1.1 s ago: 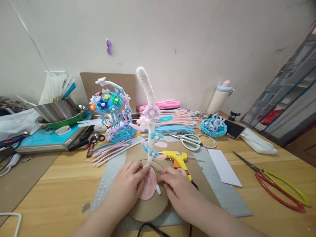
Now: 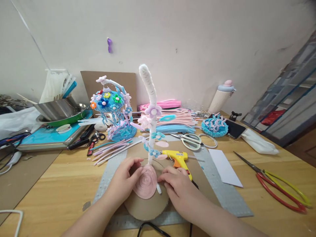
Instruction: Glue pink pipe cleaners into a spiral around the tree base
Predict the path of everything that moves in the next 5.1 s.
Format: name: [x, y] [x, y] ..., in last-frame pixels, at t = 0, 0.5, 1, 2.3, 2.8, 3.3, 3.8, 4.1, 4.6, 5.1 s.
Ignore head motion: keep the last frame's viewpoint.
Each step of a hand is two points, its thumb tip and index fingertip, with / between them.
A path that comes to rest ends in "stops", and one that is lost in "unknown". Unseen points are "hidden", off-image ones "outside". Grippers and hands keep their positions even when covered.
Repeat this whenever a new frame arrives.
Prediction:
left hand: [141, 168]/[143, 163] [145, 169]/[147, 166] [148, 167]/[149, 171] [143, 173]/[145, 177] [125, 154]/[125, 162] [116, 148]/[116, 164] [129, 159]/[120, 166] [131, 161]/[120, 169] [130, 159]/[117, 174] [132, 158]/[127, 159]

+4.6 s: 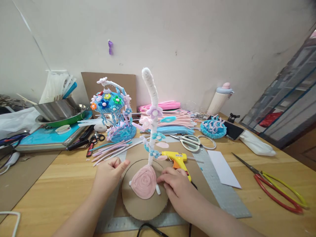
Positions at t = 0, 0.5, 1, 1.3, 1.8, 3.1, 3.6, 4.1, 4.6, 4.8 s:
left hand: [129, 159]/[116, 175] [131, 159]/[127, 160] [131, 160]/[128, 159] [130, 159]/[128, 159] [128, 157]/[128, 156] [128, 157]/[122, 161] [130, 157]/[124, 160] [130, 155]/[124, 160] [130, 156]/[131, 159] [130, 156]/[128, 160]

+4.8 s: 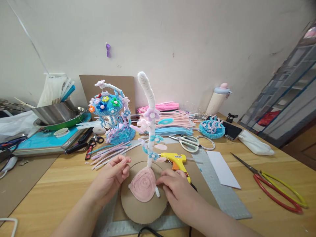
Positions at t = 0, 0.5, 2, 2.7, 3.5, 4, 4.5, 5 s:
left hand: [128, 159]/[126, 163] [128, 159]/[122, 163] [130, 165]/[122, 167] [130, 170]/[132, 162] [147, 187]/[158, 178] [152, 214]/[166, 194] [152, 229]/[165, 193] [121, 159]/[122, 151]
right hand: [166, 184]/[154, 188] [165, 183]/[154, 188] [165, 185]/[154, 188] [165, 185]/[154, 188] [161, 181]/[159, 179] [166, 188]/[166, 192] [186, 161]/[184, 175] [166, 190]/[170, 189]

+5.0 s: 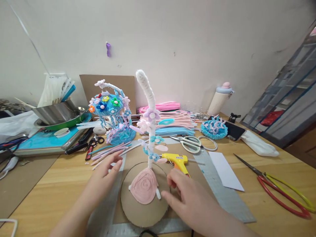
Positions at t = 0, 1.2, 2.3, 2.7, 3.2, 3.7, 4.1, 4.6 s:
pipe cleaner tree with pink spiral and round cardboard base: [150, 163] [141, 161] stops
left hand: [121, 160]/[122, 151] [134, 175]/[138, 174] [149, 186]/[157, 171] [149, 186]/[157, 172] [147, 185]/[156, 173] [149, 186]/[156, 173] [142, 183]/[151, 169] [133, 176]/[141, 174]
right hand: [167, 193]/[171, 192] [170, 192]/[158, 170] [161, 181]/[152, 173] [160, 185]/[151, 175] [159, 185]/[151, 176] [158, 187]/[151, 175] [163, 186]/[152, 174] [164, 192]/[148, 183]

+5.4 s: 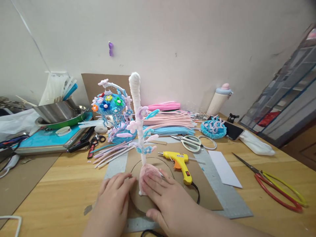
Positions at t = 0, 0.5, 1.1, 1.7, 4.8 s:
left hand: [124, 191]/[137, 181] [139, 194]/[145, 176] [143, 199]/[148, 173] [149, 199]/[159, 176] [152, 186]/[160, 176]
right hand: [145, 215]/[139, 184] [161, 195]/[155, 167] [162, 195]/[156, 169] [167, 189]/[164, 189] [176, 187]/[181, 186]

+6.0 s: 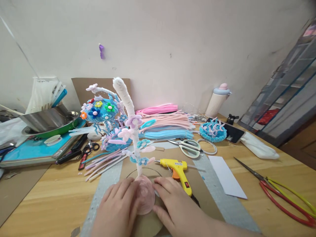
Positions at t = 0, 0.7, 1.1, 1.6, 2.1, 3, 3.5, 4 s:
left hand: [138, 197]/[141, 183] [132, 202]/[146, 181] [131, 201]/[147, 181] [135, 201]/[150, 184] [128, 187]/[137, 180] [134, 188]/[141, 185] [118, 170]/[122, 169] [124, 181]/[129, 177]
right hand: [156, 206]/[149, 186] [153, 212]/[148, 185] [154, 213]/[149, 186] [155, 214]/[148, 185] [159, 213]/[149, 185] unknown

